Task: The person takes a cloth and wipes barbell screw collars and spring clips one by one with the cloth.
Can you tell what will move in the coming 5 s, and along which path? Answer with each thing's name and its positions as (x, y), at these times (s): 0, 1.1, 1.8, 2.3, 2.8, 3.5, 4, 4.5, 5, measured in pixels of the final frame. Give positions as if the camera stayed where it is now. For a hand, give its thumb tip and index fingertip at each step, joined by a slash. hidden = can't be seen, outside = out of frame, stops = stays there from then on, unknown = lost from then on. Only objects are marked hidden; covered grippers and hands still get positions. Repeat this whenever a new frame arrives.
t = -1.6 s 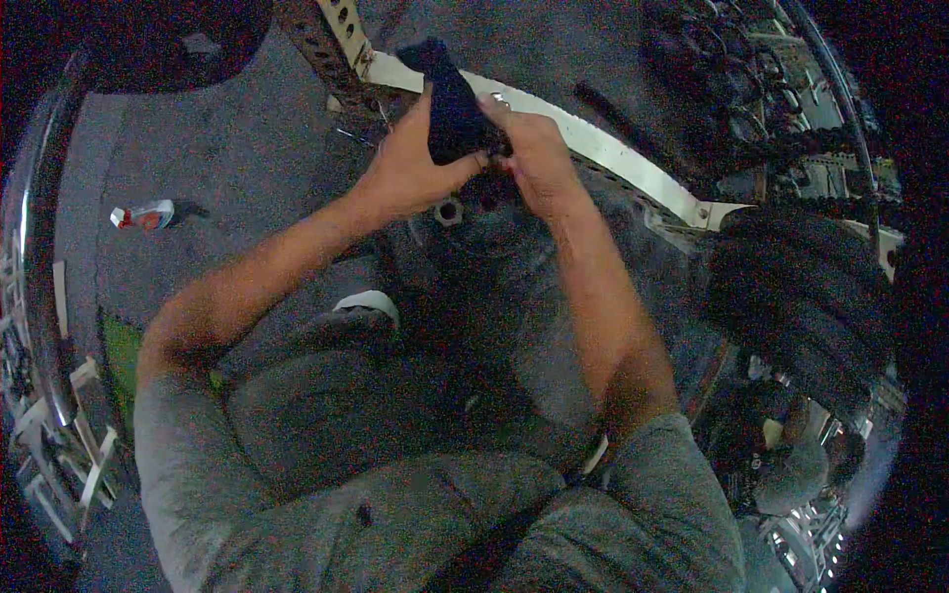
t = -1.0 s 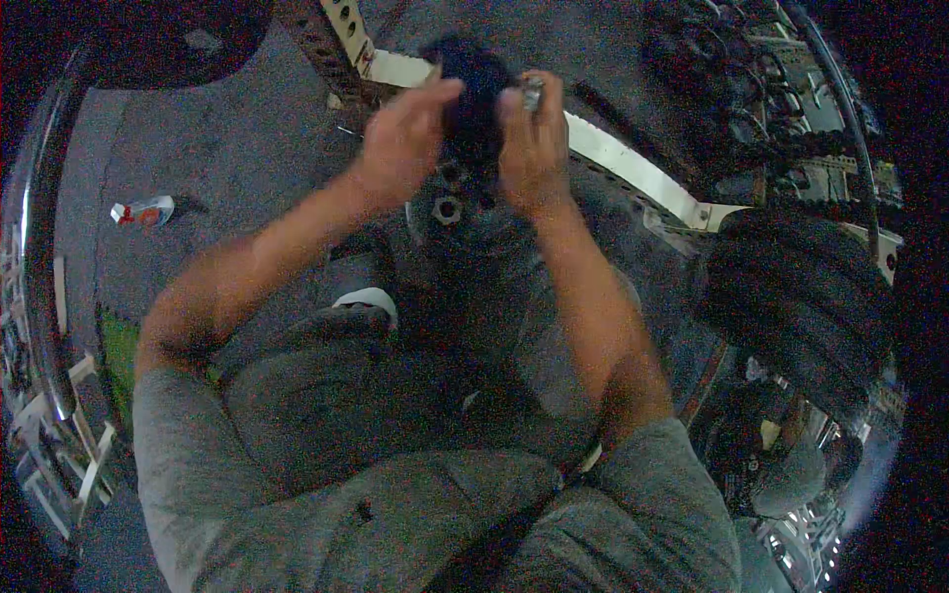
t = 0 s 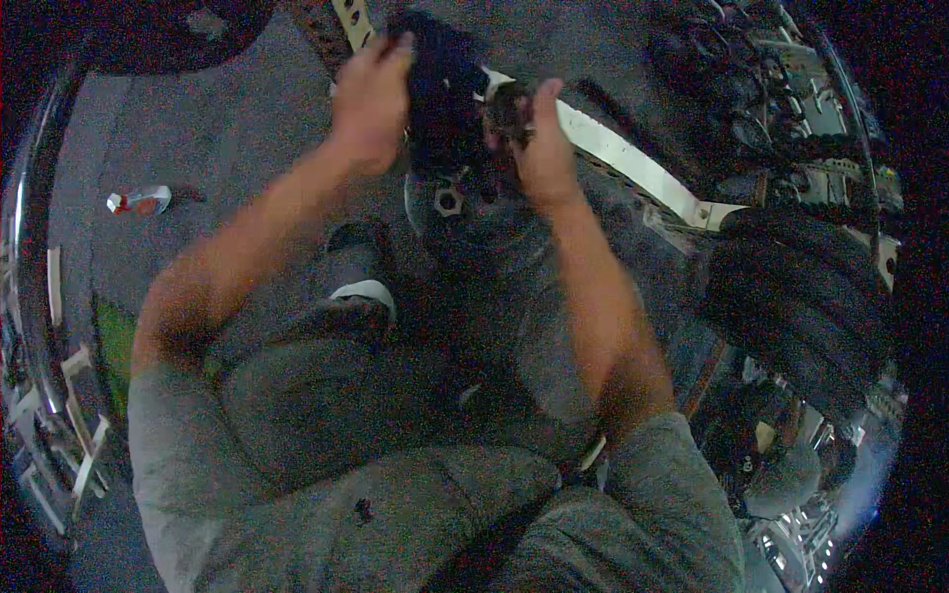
dark blue cloth: (442, 92) (459, 173) (437, 150) (495, 121) (461, 145) (472, 115) (443, 111) (408, 258) (395, 259)
silver star-shaped screw collar: (509, 113) (491, 104) (480, 136) (491, 135) (501, 135) (495, 137) (482, 138) (479, 135) (479, 200)
left hand: (420, 46)/(426, 40) (470, 107)/(471, 102) (452, 82)/(431, 73) (484, 165)/(505, 140) (472, 101)/(465, 89) (474, 118)/(460, 103) (457, 104)/(454, 85) (427, 243)/(427, 233) (407, 256)/(400, 248)
right hand: (550, 84)/(483, 94) (493, 101)/(495, 96) (508, 98)/(444, 105) (552, 94)/(476, 99) (540, 94)/(466, 105) (527, 94)/(464, 96) (518, 92)/(453, 109) (461, 160)/(479, 114) (485, 218)/(492, 193)

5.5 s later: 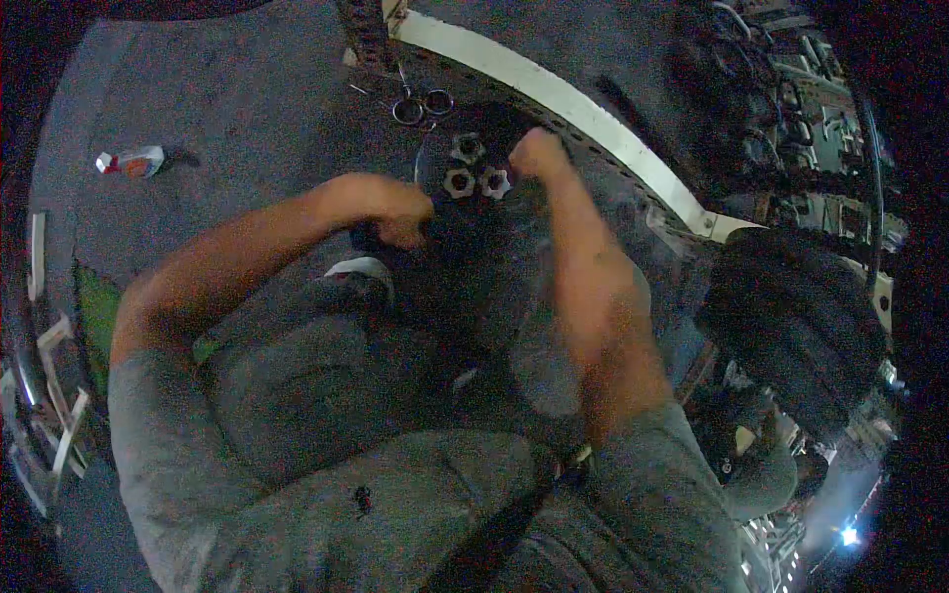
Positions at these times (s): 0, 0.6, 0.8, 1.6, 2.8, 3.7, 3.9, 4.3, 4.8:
dark blue cloth: (397, 245) (399, 201) (398, 200) (393, 168) (454, 58) (527, 84) (519, 68) (500, 70) (497, 79)
dark star-shaped screw collar: hidden (630, 215) (630, 215) (624, 221) (623, 109) (572, 87) (544, 99) (631, 99) (522, 106)
left hand: (412, 239)/(397, 231) (392, 220)/(394, 199) (380, 223)/(379, 193) (374, 165)/(346, 139) (453, 20)/outside (531, 86)/(541, 98) (498, 47)/(541, 75) (475, 15)/(540, 47) (487, 66)/(537, 88)
right hand: (513, 162)/(524, 156) (608, 234)/(615, 236) (608, 223)/(616, 216) (631, 215)/(626, 210) (661, 105)/(617, 75) (563, 90)/(563, 75) (512, 109)/(541, 77) (601, 106)/(610, 75) (504, 122)/(527, 82)

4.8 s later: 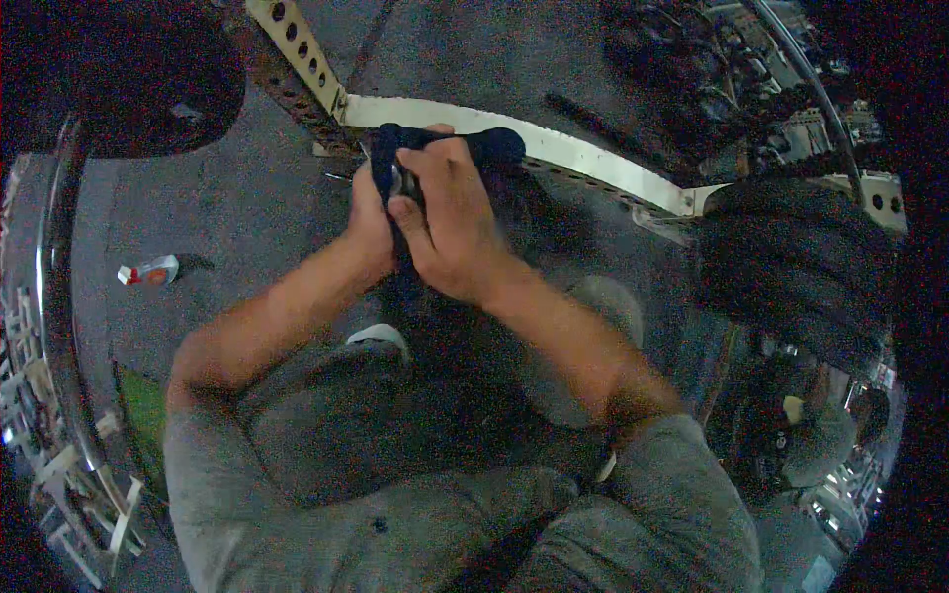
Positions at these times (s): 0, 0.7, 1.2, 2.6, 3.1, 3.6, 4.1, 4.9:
dark blue cloth: (400, 156) (467, 150) (442, 159) (441, 175) (457, 175) (427, 158) (455, 158) (432, 140)
dark star-shaped screw collar: (403, 182) (442, 186) (462, 189) (470, 193) (489, 190) (466, 190) (480, 204) hidden
left hand: (387, 149)/(438, 149) (471, 142)/(454, 102) (458, 144)/(443, 121) (459, 159)/(452, 131) (474, 210)/(489, 134) (451, 171)/(447, 141) (487, 191)/(476, 124) (430, 133)/(433, 108)
right hand: (400, 198)/(410, 156) (489, 146)/(465, 131) (466, 160)/(444, 141) (481, 145)/(438, 147) (495, 143)/(451, 147) (485, 143)/(453, 144) (488, 148)/(457, 143) (442, 167)/(443, 157)

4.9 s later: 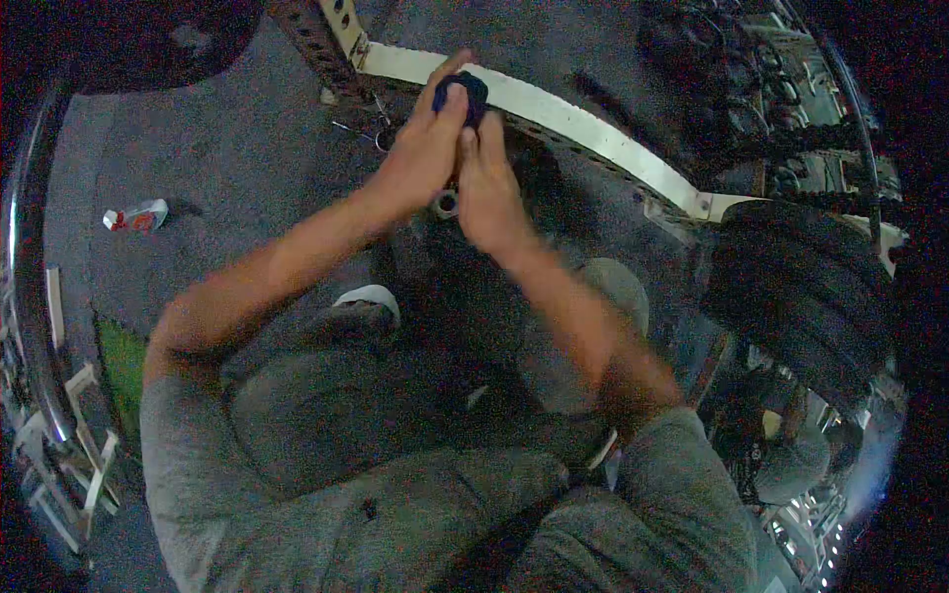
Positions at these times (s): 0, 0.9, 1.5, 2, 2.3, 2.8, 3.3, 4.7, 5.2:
dark blue cloth: (464, 98) (436, 106) (450, 128) (446, 121) (471, 145) (443, 104) (526, 134) (502, 162) (516, 148)
dark star-shaped screw collar: hidden hidden (511, 100) (512, 112) (512, 116) (528, 126) hidden hidden hidden
left hand: (465, 90)/(469, 64) (408, 86)/(444, 99) (413, 94)/(449, 105) (423, 105)/(457, 126) (436, 99)/(470, 122) (405, 79)/(429, 87) (513, 167)/(530, 120) (500, 154)/(493, 96) (524, 174)/(518, 94)
right hand: (470, 129)/(471, 119) (446, 123)/(472, 97) (495, 103)/(516, 81) (449, 130)/(477, 99) (499, 105)/(509, 109) (553, 103)/(519, 101) (533, 123)/(502, 115) (542, 123)/(488, 118) (574, 98)/(524, 98)

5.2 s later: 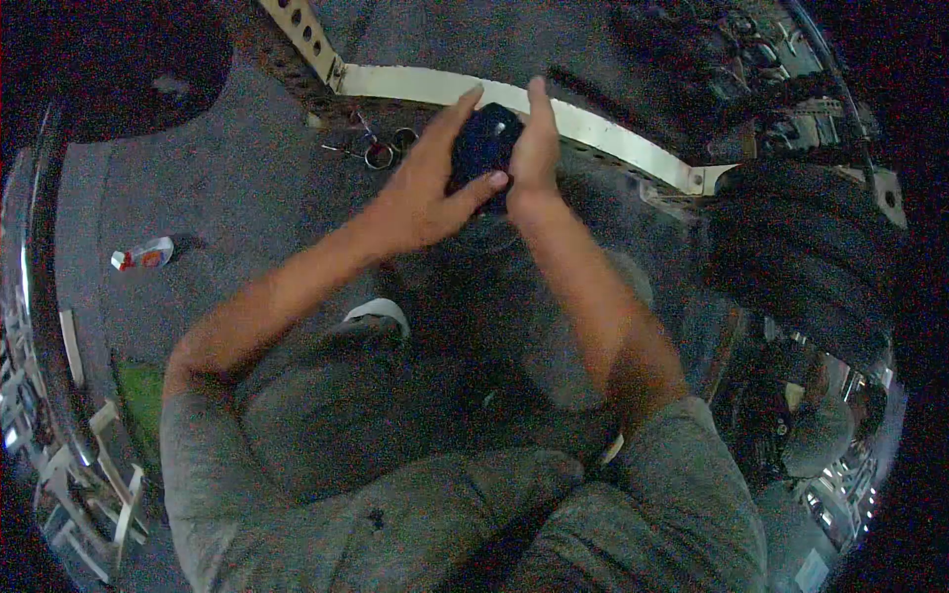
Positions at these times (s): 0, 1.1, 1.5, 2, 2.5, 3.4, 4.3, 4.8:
dark blue cloth: (483, 148) (442, 157) (439, 168) (459, 166) (441, 169) (467, 158) (468, 159) (428, 155)
left hand: (495, 172)/(477, 95) (433, 124)/(428, 119) (435, 111)/(434, 115) (453, 132)/(451, 126) (452, 166)/(451, 138) (465, 158)/(465, 123) (446, 180)/(450, 154) (414, 134)/(405, 102)
right hand: (537, 90)/(491, 99) (458, 101)/(459, 116) (448, 98)/(446, 119) (491, 77)/(479, 126) (467, 99)/(468, 129) (513, 77)/(491, 117) (532, 80)/(497, 113) (455, 110)/(449, 94)

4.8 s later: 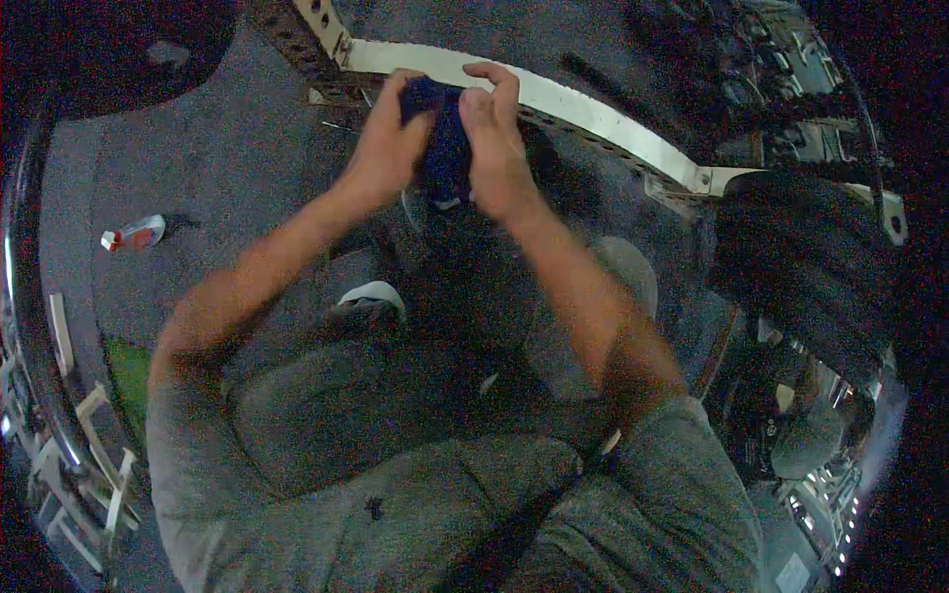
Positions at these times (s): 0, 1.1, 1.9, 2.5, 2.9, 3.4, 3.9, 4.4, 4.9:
dark blue cloth: (443, 136) (458, 123) (454, 95) (452, 99) (446, 98) (440, 106) (442, 112) (379, 59) (398, 93)
dark star-shaped screw collar: hidden hidden hidden hidden (468, 104) (464, 103) (489, 146) (504, 173) (509, 156)
left hand: (431, 113)/(422, 79) (449, 130)/(445, 85) (429, 103)/(422, 72) (435, 94)/(433, 71) (417, 78)/(419, 61) (419, 89)/(413, 76) (442, 101)/(422, 70) (368, 8)/(357, 3) (402, 80)/(388, 57)
right hand: (479, 91)/(472, 74) (477, 107)/(459, 94) (447, 115)/(481, 93) (450, 127)/(474, 99) (494, 89)/(485, 89) (474, 93)/(465, 101) (465, 96)/(459, 85) (494, 178)/(497, 177) (514, 164)/(512, 151)

